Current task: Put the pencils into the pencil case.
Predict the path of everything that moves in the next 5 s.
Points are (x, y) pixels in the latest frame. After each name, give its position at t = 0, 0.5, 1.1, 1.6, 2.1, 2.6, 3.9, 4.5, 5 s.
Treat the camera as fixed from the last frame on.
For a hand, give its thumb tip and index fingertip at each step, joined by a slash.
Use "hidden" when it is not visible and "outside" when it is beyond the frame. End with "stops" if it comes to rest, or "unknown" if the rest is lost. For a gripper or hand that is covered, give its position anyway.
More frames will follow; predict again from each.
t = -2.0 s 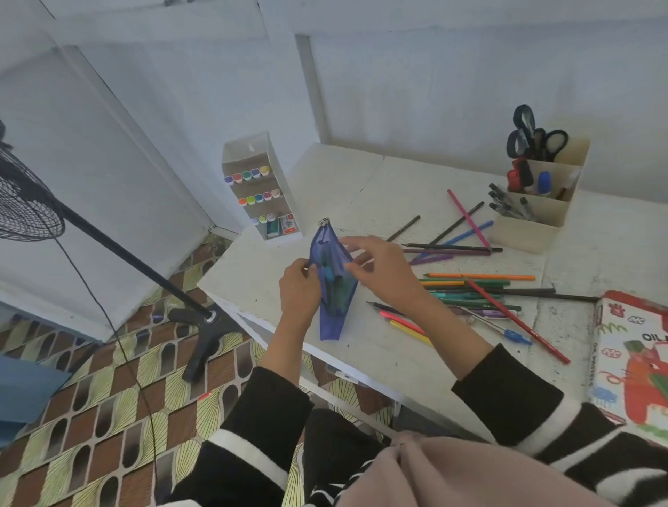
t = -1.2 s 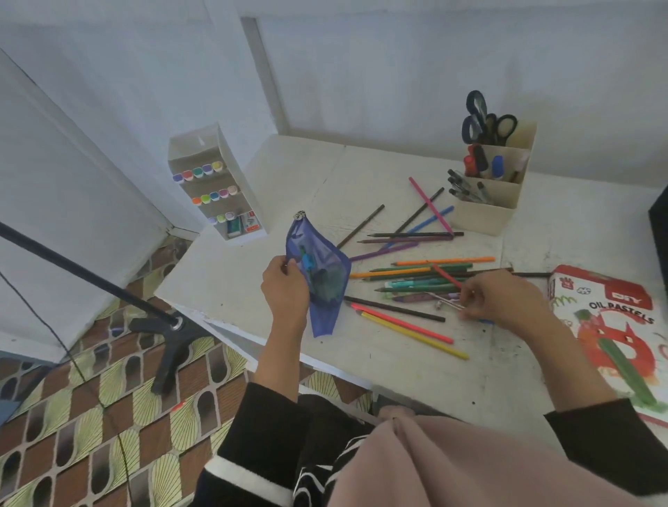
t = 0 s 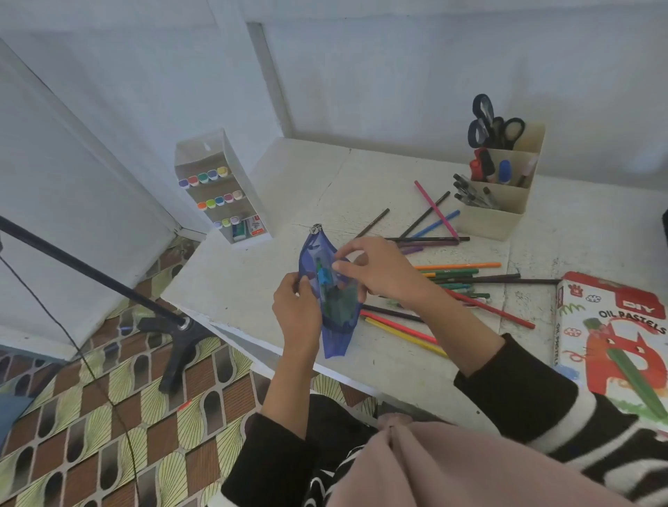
clear pen with blue cap: (325, 277) (314, 288) (314, 288) (314, 288) hidden hidden hidden hidden hidden
lilac pen: (462, 305) (462, 305) (418, 302) (407, 260) (312, 288) (317, 296) hidden hidden hidden
teal pen: (454, 286) (454, 286) (454, 286) (454, 286) (454, 286) (454, 286) (454, 286) (413, 289) (416, 296)
left hand: (298, 278)/(312, 274) (287, 288)/(302, 282) (287, 289)/(302, 282) (286, 289)/(300, 283) (288, 290)/(302, 284) (287, 289)/(299, 283) (288, 289)/(301, 284) (291, 289)/(305, 289) (287, 289)/(299, 284)
right hand: (335, 263)/(336, 262) (426, 300)/(422, 300) (425, 301)/(424, 296) (397, 243)/(398, 244) (315, 262)/(312, 264) (416, 292)/(414, 293) (331, 264)/(328, 261) (417, 290)/(417, 284) (418, 294)/(411, 288)

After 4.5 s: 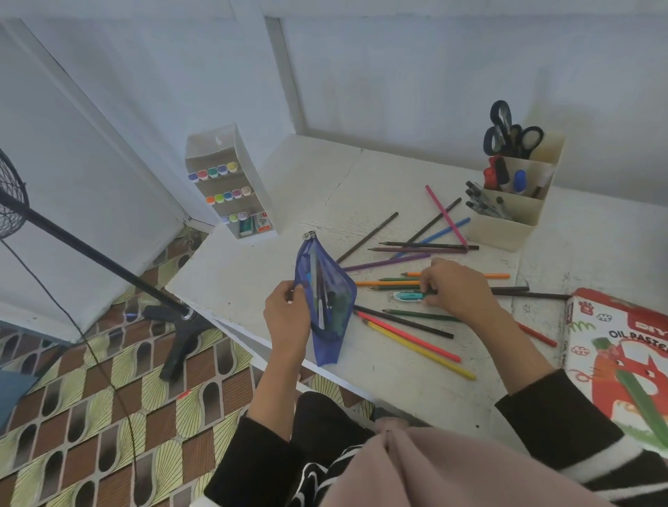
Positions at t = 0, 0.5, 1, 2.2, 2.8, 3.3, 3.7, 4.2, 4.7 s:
blue mesh pencil case: (325, 299) (324, 299) (324, 299) (323, 302) (317, 308) (304, 309) (302, 307) (305, 292) (334, 282)
teal pen: (417, 297) (420, 304) (380, 273) (323, 285) hidden hidden hidden hidden hidden
left hand: (295, 289)/(309, 290) (291, 288)/(303, 284) (292, 287)/(303, 283) (284, 254)/(292, 247) (293, 238)/(301, 244) (281, 246)/(285, 247) (282, 246)/(286, 248) (270, 241)/(280, 243) (290, 224)/(298, 226)
right hand: (422, 297)/(422, 291) (423, 301)/(416, 295) (371, 263)/(367, 263) (331, 282)/(323, 274) (296, 249)/(292, 246) (291, 257)/(282, 256) (317, 295)/(305, 293) (367, 302)/(356, 301) (371, 293)/(370, 297)

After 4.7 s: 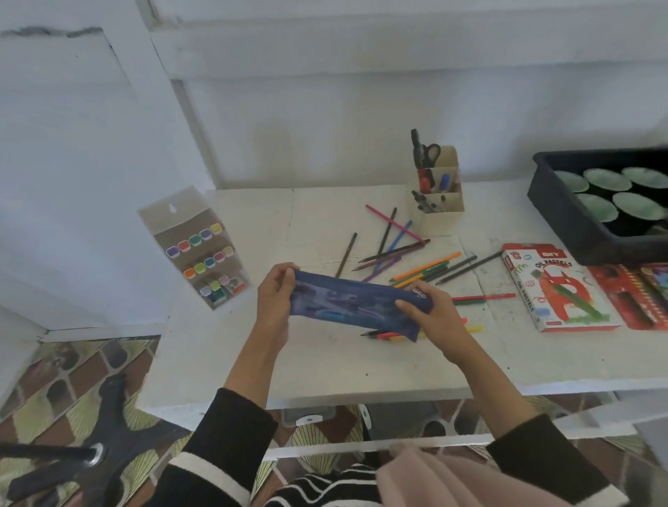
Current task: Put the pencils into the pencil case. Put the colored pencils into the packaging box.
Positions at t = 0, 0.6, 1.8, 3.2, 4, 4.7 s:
blue mesh pencil case: (358, 305) (323, 199) (303, 234) stops
red colored-pencil box: (629, 296) (629, 296) (629, 296) (641, 285) (568, 240) (340, 326)
left hand: (286, 269)/(299, 268) (300, 208)/(304, 211) (537, 272)/(539, 261) (560, 280)/(551, 260) (539, 236)/(559, 232) (357, 375)/(337, 272)
right hand: (396, 300)/(400, 304) (413, 233)/(405, 225) (569, 270)/(564, 264) outside (641, 197)/(623, 189) (366, 268)/(350, 281)

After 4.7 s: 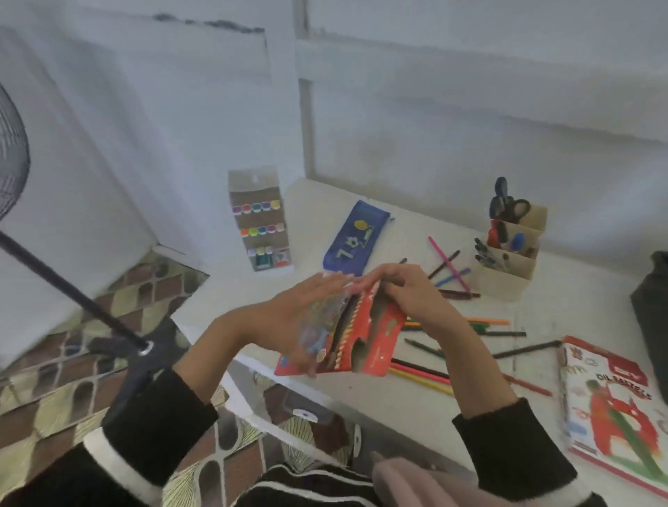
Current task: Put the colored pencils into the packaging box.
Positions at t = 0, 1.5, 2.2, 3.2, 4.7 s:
red colored-pencil box: (342, 329) (287, 336) (285, 339) (283, 319) (284, 319)
yellow colored pencil: (422, 382) hidden (358, 355) hidden hidden
neon pink colored pencil: (421, 373) (421, 373) (421, 373) (421, 373) (335, 351)
left hand: (324, 372)/(351, 277) (296, 374)/(314, 301) (300, 376)/(313, 305) (286, 349)/(280, 307) (288, 345)/(279, 306)
right hand: (386, 287)/(362, 291) (386, 350)/(387, 348) (388, 350)/(383, 346) (330, 359)/(323, 353) (338, 355)/(336, 348)

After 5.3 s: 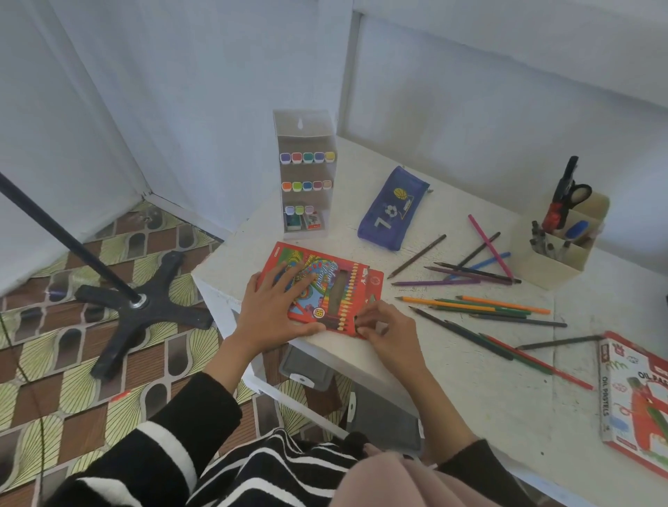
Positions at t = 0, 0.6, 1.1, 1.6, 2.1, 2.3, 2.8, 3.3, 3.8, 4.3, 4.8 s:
red colored-pencil box: (322, 289) (335, 293) stops
black colored pencil: (461, 332) (437, 313) (424, 307) (402, 316) (370, 328) hidden hidden hidden hidden hidden hidden
dark green colored pencil: (500, 348) (500, 348) (500, 348) (500, 348) (500, 348) (500, 348) (491, 340) (421, 307) (370, 331) hidden hidden
left hand: (325, 320)/(312, 275) (329, 324)/(316, 266) (329, 321)/(308, 263) stops
right hand: (358, 328)/(358, 317) (427, 308)/(431, 307) (479, 301)/(477, 297) (416, 324)/(412, 320) (374, 332)/(368, 325) (410, 331)/(397, 325) (459, 313)/(460, 308) (469, 304)/(470, 298) (368, 328)/(366, 322) (409, 329)/(408, 318) (485, 336)/(486, 333)

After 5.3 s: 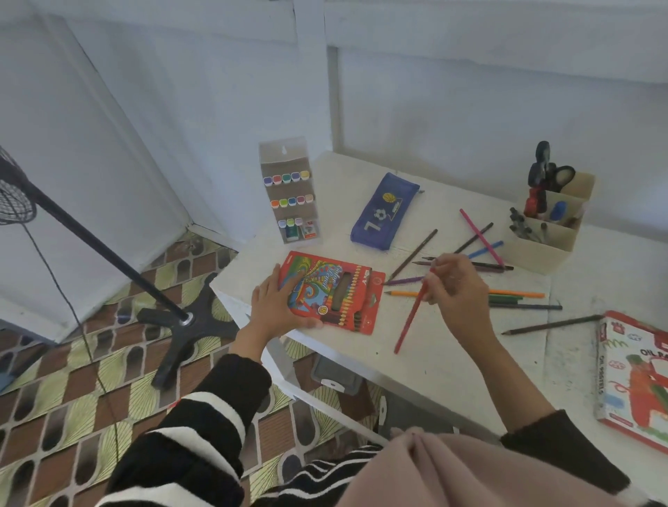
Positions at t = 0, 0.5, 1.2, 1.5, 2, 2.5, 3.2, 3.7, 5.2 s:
red colored pencil: (414, 308) (422, 299) (391, 300) hidden hidden hidden hidden hidden hidden
dark brown colored pencil: (552, 325) (552, 325) (552, 325) (552, 325) (553, 325) (496, 314) (416, 295) (409, 302) hidden
left hand: (322, 318)/(299, 270) (320, 315)/(281, 267) (317, 313)/(286, 269) (316, 315)/(287, 271) (321, 319)/(295, 273) (320, 318)/(296, 274) (320, 318)/(297, 276) (315, 310)/(296, 260) (314, 309)/(297, 264)
right hand: (427, 273)/(433, 263) (434, 298)/(440, 297) (370, 311)/(360, 304) (411, 312)/(399, 309) (515, 340)/(507, 328) (466, 320)/(461, 314) (465, 285)/(465, 281) (431, 306)/(431, 302) (480, 316)/(481, 304)

